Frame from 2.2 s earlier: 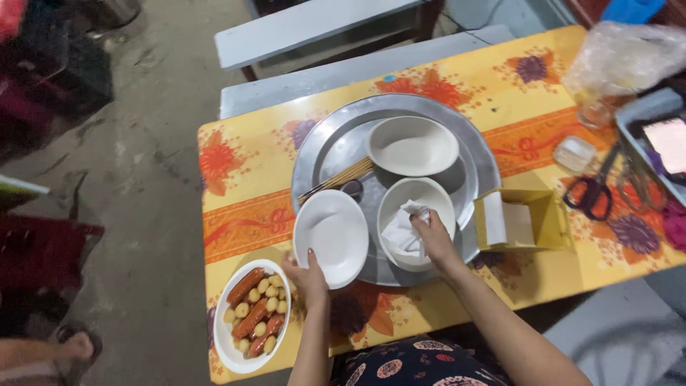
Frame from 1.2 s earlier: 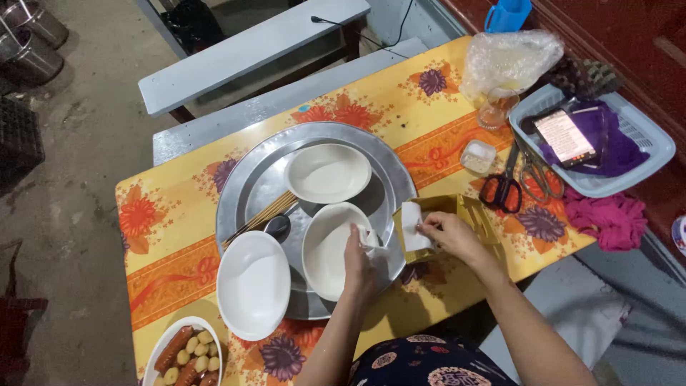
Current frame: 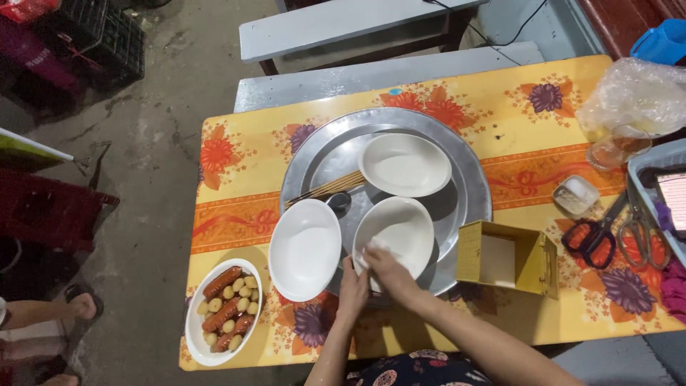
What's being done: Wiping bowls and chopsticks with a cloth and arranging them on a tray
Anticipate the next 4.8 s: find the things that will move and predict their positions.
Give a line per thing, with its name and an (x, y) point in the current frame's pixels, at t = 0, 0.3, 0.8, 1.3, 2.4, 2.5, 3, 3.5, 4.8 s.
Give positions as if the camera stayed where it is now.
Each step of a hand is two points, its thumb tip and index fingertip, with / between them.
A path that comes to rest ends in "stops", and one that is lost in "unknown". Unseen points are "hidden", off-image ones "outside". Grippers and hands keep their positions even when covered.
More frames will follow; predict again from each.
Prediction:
cream oval bowl: (393, 242) (393, 247) (397, 249) (396, 233) (392, 248) (386, 251) (390, 241) (404, 252) (372, 230)
crumpled white tissue: (375, 253) (404, 234) (375, 258) (365, 232) (374, 215) (367, 214) (406, 191) (363, 235) (340, 228)
left hand: (365, 269)/(359, 258) (362, 271)/(357, 257) (358, 267)/(355, 254) (369, 262)/(364, 231) (370, 228)/(363, 212) (368, 222)/(362, 201) (361, 219)/(348, 204) (372, 246)/(367, 213) (320, 228)/(323, 222)
right hand: (367, 261)/(366, 248) (402, 249)/(394, 233) (385, 242)/(380, 235) (369, 228)/(362, 217) (388, 212)/(379, 201) (378, 214)/(367, 204) (397, 196)/(398, 184) (379, 231)/(363, 222) (345, 256)/(339, 243)

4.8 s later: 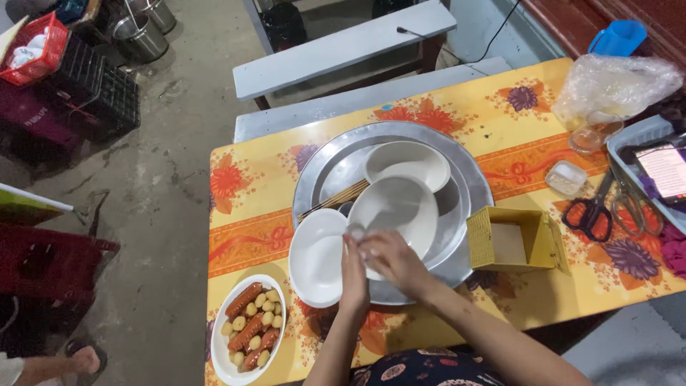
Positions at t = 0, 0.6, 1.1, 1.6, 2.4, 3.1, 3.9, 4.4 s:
cream oval bowl: (393, 225) (395, 220) (389, 223) (397, 218) (389, 222) (389, 223) (374, 246) (365, 236)
crumpled white tissue: (358, 234) (377, 246) (392, 188) (397, 226) (411, 188) (419, 186) (360, 212) (380, 225)
left hand: (346, 227)/(343, 228) (353, 225)/(352, 219) (351, 228)/(346, 230) (357, 210)/(355, 216) (347, 224)/(344, 225) (352, 226)/(349, 213) (341, 247)/(346, 244) (346, 260)/(334, 262)
right hand: (366, 259)/(358, 249) (372, 252)/(372, 248) (394, 201)/(393, 191) (398, 221)/(401, 210) (407, 213)/(404, 205) (410, 191)/(412, 183) (360, 217)/(350, 207) (376, 217)/(382, 210)

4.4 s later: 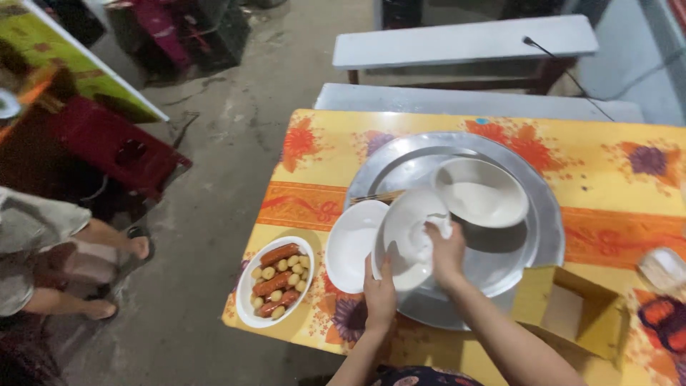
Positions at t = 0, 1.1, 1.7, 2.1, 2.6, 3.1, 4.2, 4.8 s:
cream oval bowl: (411, 239) (470, 266) stops
crumpled white tissue: (429, 234) (510, 253) (487, 265) (505, 281) (515, 271) (521, 260) (427, 218) (400, 191)
bunch of wooden chopsticks: (376, 197) (376, 197) (376, 197) (376, 197) (376, 197) (376, 197) (400, 192) (390, 223)
left hand: (385, 256)/(372, 252) (441, 277)/(415, 259) (486, 260)/(483, 253) (503, 273)/(502, 270) (508, 260)/(509, 253) (510, 263)/(513, 258) (381, 206)/(380, 198) (391, 215)/(388, 235)
right hand: (428, 225)/(437, 220) (510, 243)/(506, 225) (538, 276)/(530, 259) (532, 314)/(533, 299) (594, 301)/(596, 301) (522, 261)/(516, 249) (464, 206)/(455, 191) (401, 180)/(422, 172)

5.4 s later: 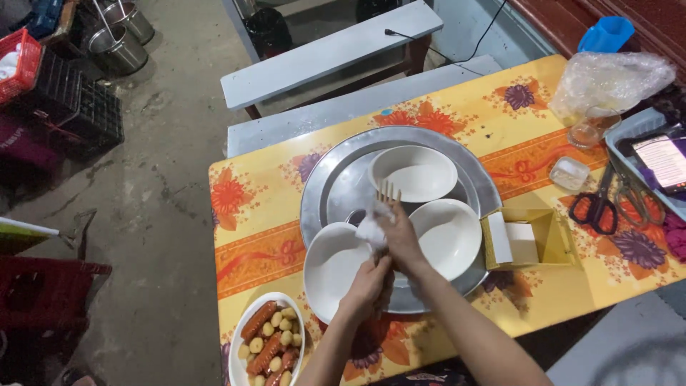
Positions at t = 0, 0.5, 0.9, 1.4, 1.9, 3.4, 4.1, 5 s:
crumpled white tissue: (374, 226) (402, 205) (404, 216) (369, 240) (401, 205) (389, 211) (389, 207) (388, 230)
bunch of wooden chopsticks: (384, 241) (382, 254) (399, 277) (377, 240) (323, 236) (320, 195) (313, 208) (313, 208)
metal spoon: hidden hidden hidden hidden hidden (345, 213) (347, 212) (364, 233)
left hand: (391, 256)/(391, 275) (385, 261)/(391, 270) (399, 290)/(401, 310) (388, 282)/(379, 275) (332, 269)/(325, 271) (336, 228)/(336, 230) (349, 228)/(339, 231) (357, 254)/(337, 250)
right hand: (375, 211)/(378, 208) (402, 208)/(403, 195) (399, 212)/(395, 194) (361, 246)/(357, 228) (398, 190)/(407, 177) (396, 211)/(400, 207) (392, 204)/(400, 197) (378, 231)/(386, 212)

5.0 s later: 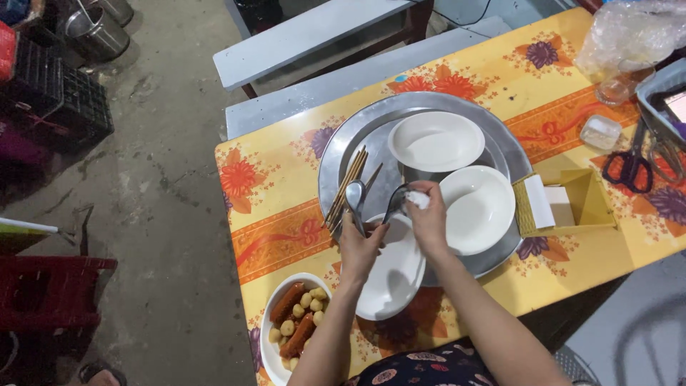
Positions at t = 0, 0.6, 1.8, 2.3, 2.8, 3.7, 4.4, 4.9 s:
crumpled white tissue: (417, 199) (394, 211) (371, 207) (402, 232) (395, 194) (413, 181) (395, 203) (402, 187)
metal spoon: (394, 203) (375, 211) (371, 212) (364, 196) (362, 210) (358, 176) stops
metal spoon: (355, 204) (363, 190) (332, 176) (334, 181) (346, 175) (382, 178) (391, 187) (404, 173)
left hand: (387, 225)/(366, 222) (376, 215)/(361, 214) (359, 186)/(347, 191) (350, 191)/(339, 198) (359, 190)/(344, 189) (379, 195)/(386, 199) (385, 209)/(380, 206) (382, 199)/(388, 194)
right hand: (407, 200)/(415, 180) (387, 218)/(385, 212) (359, 227)/(369, 182) (389, 253)/(392, 227) (385, 195)/(389, 190) (418, 171)/(412, 178) (390, 209)/(388, 198) (390, 172)/(392, 178)

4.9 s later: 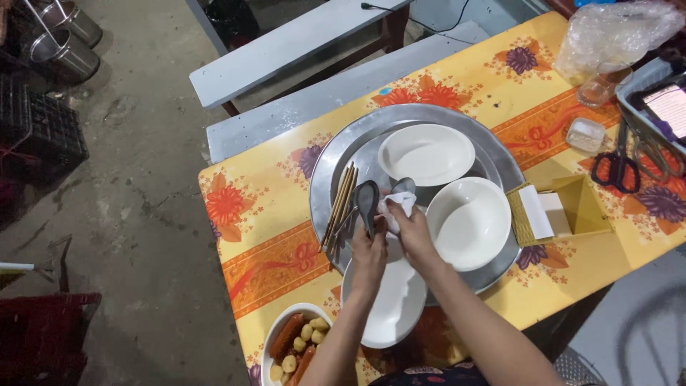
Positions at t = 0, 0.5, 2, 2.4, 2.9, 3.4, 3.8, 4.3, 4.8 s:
crumpled white tissue: (399, 209) (379, 223) (392, 206) (399, 203) (393, 220) (382, 244) (410, 251) (476, 221) (557, 206)
metal spoon: (400, 196) (382, 241) (372, 208) stops
metal spoon: (367, 207) (360, 199) (373, 222) (374, 215) (388, 243) (359, 215) (345, 211) (357, 209) (365, 212)
left hand: (380, 224)/(385, 219) (353, 208)/(356, 208) (370, 235)/(374, 253) (370, 235)/(372, 247) (377, 225)/(373, 231) (339, 201)/(345, 201) (335, 207)/(327, 187) (350, 216)/(340, 192) (498, 244)/(491, 227)
right hand: (386, 195)/(387, 201) (364, 236)/(368, 207) (383, 214)/(381, 200) (379, 212)/(378, 201) (375, 214)/(380, 211) (371, 251)/(371, 245) (393, 256)/(396, 246) (474, 223)/(475, 214) (551, 207)/(565, 203)

